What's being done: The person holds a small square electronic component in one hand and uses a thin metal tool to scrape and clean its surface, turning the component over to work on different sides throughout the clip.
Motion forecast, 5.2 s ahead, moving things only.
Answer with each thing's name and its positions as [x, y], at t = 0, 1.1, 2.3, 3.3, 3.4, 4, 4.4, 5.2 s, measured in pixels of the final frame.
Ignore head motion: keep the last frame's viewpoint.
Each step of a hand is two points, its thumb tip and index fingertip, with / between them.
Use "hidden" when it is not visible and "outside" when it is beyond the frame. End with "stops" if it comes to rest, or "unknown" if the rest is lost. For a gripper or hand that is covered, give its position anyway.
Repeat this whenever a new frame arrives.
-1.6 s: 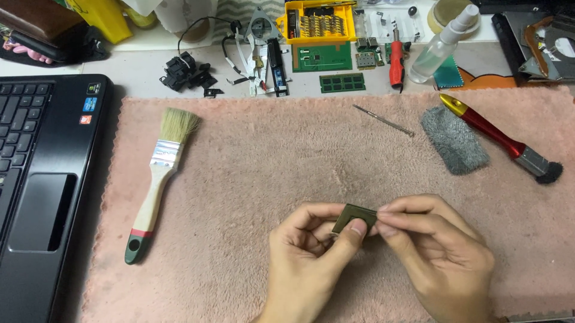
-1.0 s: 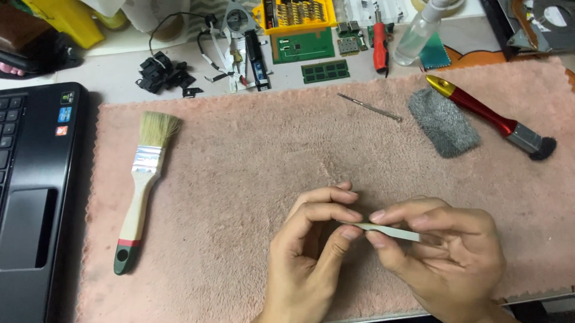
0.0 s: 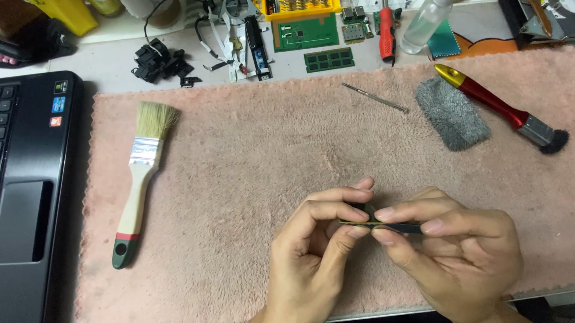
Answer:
small square green CPU chip: [359, 223] [359, 223] [362, 230] [404, 277] [402, 274] [380, 253] [384, 261] [375, 253]
thin metal tweezers: [398, 227] [395, 226] [400, 212] [469, 260] [467, 255] [470, 230] [482, 240] [492, 238]
left hand: [360, 226]/[360, 221] [361, 226]/[359, 219] [369, 234]/[369, 218] [419, 294]/[409, 255] [417, 289]/[408, 254] [393, 265]/[384, 234] [393, 274]/[386, 247] [384, 261]/[381, 236]
right hand: [375, 238]/[425, 227] [376, 236]/[425, 229] [385, 218]/[415, 188] [432, 255]/[439, 257] [435, 251]/[444, 252] [444, 225]/[461, 231] [456, 236]/[468, 238] [477, 228]/[498, 234]

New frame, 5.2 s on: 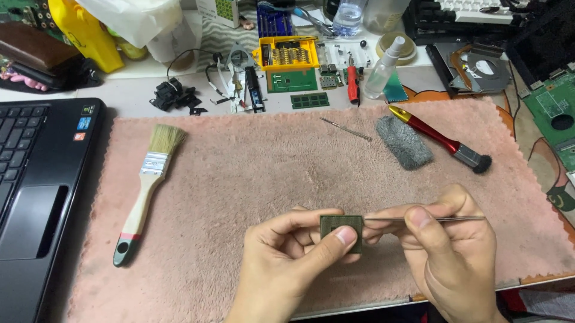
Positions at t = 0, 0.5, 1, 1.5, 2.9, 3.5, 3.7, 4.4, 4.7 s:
small square green CPU chip: [341, 233] [341, 234] [342, 235] [354, 245] [347, 240] [344, 238] stops
thin metal tweezers: [424, 219] [424, 220] [419, 221] [395, 234] [419, 224] stops
left hand: [348, 237]/[346, 221] [347, 237]/[343, 223] [348, 240]/[341, 227] [363, 252]/[359, 228] [355, 245]/[352, 226] [352, 242]/[350, 221] stops
right hand: [414, 212]/[428, 216] [413, 214]/[428, 217] [406, 217]/[420, 221] [381, 234]/[393, 236] [411, 219]/[424, 221] [412, 213]/[431, 220] stops

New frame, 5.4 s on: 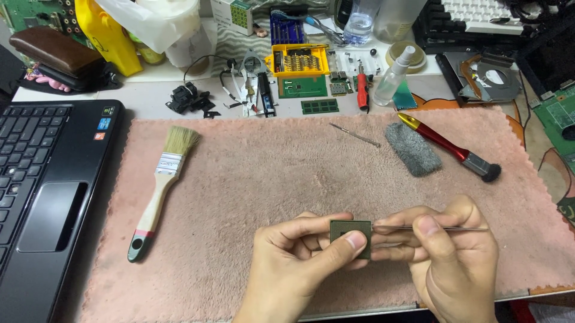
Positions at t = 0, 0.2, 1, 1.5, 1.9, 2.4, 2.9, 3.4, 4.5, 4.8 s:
small square green CPU chip: [350, 240] [352, 241] [369, 191] [388, 230] [399, 259] [405, 262] [390, 241] [382, 235] [368, 230] [365, 229]
thin metal tweezers: [430, 229] [420, 232] [413, 198] [447, 236] [469, 267] [461, 273] [440, 239] [437, 224] [468, 222] [469, 221]
left hand: [358, 242]/[357, 223] [361, 243]/[359, 225] [370, 202]/[379, 188] [388, 240]/[395, 223] [408, 262]/[413, 252] [415, 272]/[410, 254] [395, 253]/[392, 228] [384, 241]/[384, 219] [371, 232]/[373, 215] [368, 229]/[369, 215]
right hand: [422, 219]/[437, 223] [405, 228]/[421, 231] [388, 198]/[378, 184] [410, 241]/[402, 230] [424, 275]/[429, 259] [415, 283]/[424, 260] [411, 233]/[403, 228] [415, 218]/[400, 213] [446, 215]/[413, 214] [453, 215]/[418, 217]

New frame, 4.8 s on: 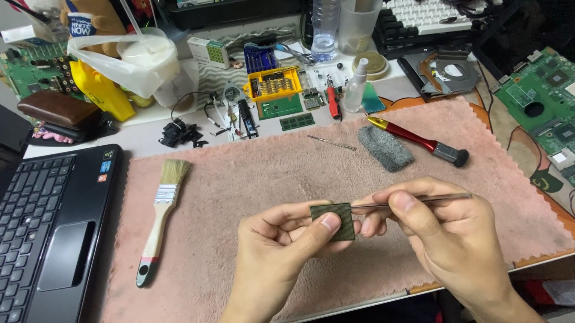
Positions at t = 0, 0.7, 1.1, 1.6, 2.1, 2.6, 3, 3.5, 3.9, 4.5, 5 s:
small square green CPU chip: [332, 223] [332, 222] [335, 224] [341, 221] [344, 226] [342, 238] [340, 244] [338, 250] [341, 248] [336, 239] [335, 235]
thin metal tweezers: [411, 201] [409, 200] [403, 203] [370, 206] [376, 209] [388, 225] [390, 232] [390, 229] [388, 218] [385, 223] [392, 216]
left hand: [333, 221]/[336, 210] [332, 222]/[335, 208] [335, 227]/[337, 210] [341, 222]/[347, 205] [345, 231]/[348, 211] [353, 250]/[350, 222] [357, 254]/[347, 231] [355, 250]/[347, 234] [351, 248]/[352, 229] [350, 243]/[346, 224] [340, 232]/[343, 216]
right hand: [396, 198]/[372, 204] [399, 197]/[379, 201] [388, 203]/[369, 201] [351, 214]/[339, 187] [359, 216]/[343, 194] [365, 234]/[348, 216] [370, 244]/[353, 223] [373, 238]/[353, 222] [368, 229]/[357, 204] [362, 234]/[346, 208] [365, 227]/[361, 216]

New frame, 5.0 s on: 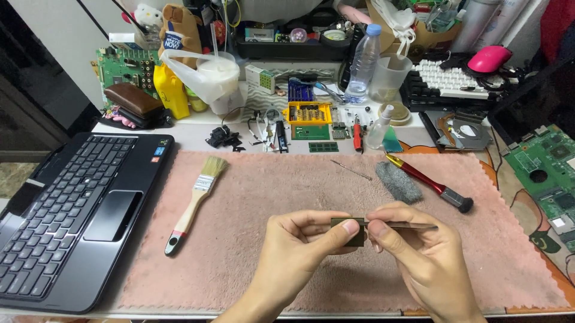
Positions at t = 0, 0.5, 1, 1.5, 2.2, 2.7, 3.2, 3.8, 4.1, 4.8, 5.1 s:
small square green CPU chip: [348, 231] [355, 231] [352, 231] [350, 229] [349, 228] [353, 232] [361, 236] [358, 236] [358, 235] [355, 231] [357, 237]
thin metal tweezers: [397, 225] [405, 225] [414, 224] [421, 220] [419, 219] [412, 223] [392, 231] [389, 231] [388, 230] [396, 223] [397, 227]
left hand: [353, 227]/[357, 219] [358, 236]/[363, 219] [354, 234]/[361, 218] [351, 234]/[355, 216] [350, 231]/[356, 216] [355, 236]/[358, 217] [365, 246]/[369, 224] [362, 244]/[366, 221] [361, 243]/[364, 221] [356, 238]/[357, 219] [358, 243]/[360, 223]
right hand: [374, 232]/[372, 221] [385, 231]/[383, 215] [397, 226]/[387, 217] [408, 222]/[396, 217] [406, 220]/[393, 216] [396, 226]/[391, 226] [371, 233]/[361, 203] [363, 233]/[351, 214] [367, 232]/[355, 214] [379, 226]/[371, 209] [375, 233]/[374, 222]

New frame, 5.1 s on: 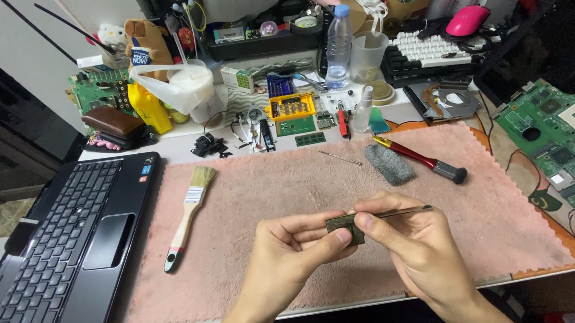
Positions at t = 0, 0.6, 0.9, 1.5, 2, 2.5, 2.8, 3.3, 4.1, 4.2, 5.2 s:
small square green CPU chip: [345, 231] [350, 232] [357, 229] [345, 227] [331, 229] stops
thin metal tweezers: [384, 214] [386, 224] [387, 221] [379, 212] [382, 212] [395, 213] [396, 210] [400, 206] stops
left hand: [346, 237]/[348, 215] [356, 243]/[359, 224] [355, 246]/[362, 218] [339, 227]/[346, 210] [339, 224]/[334, 215] [342, 236]/[340, 215] [340, 234]/[340, 213] stops
right hand: [363, 223]/[360, 213] [353, 237]/[354, 221] [355, 235]/[355, 208] [356, 221]/[349, 199] [359, 220]/[352, 206] [378, 217]/[367, 211] [383, 215]/[368, 209] [387, 210]/[373, 207] stops

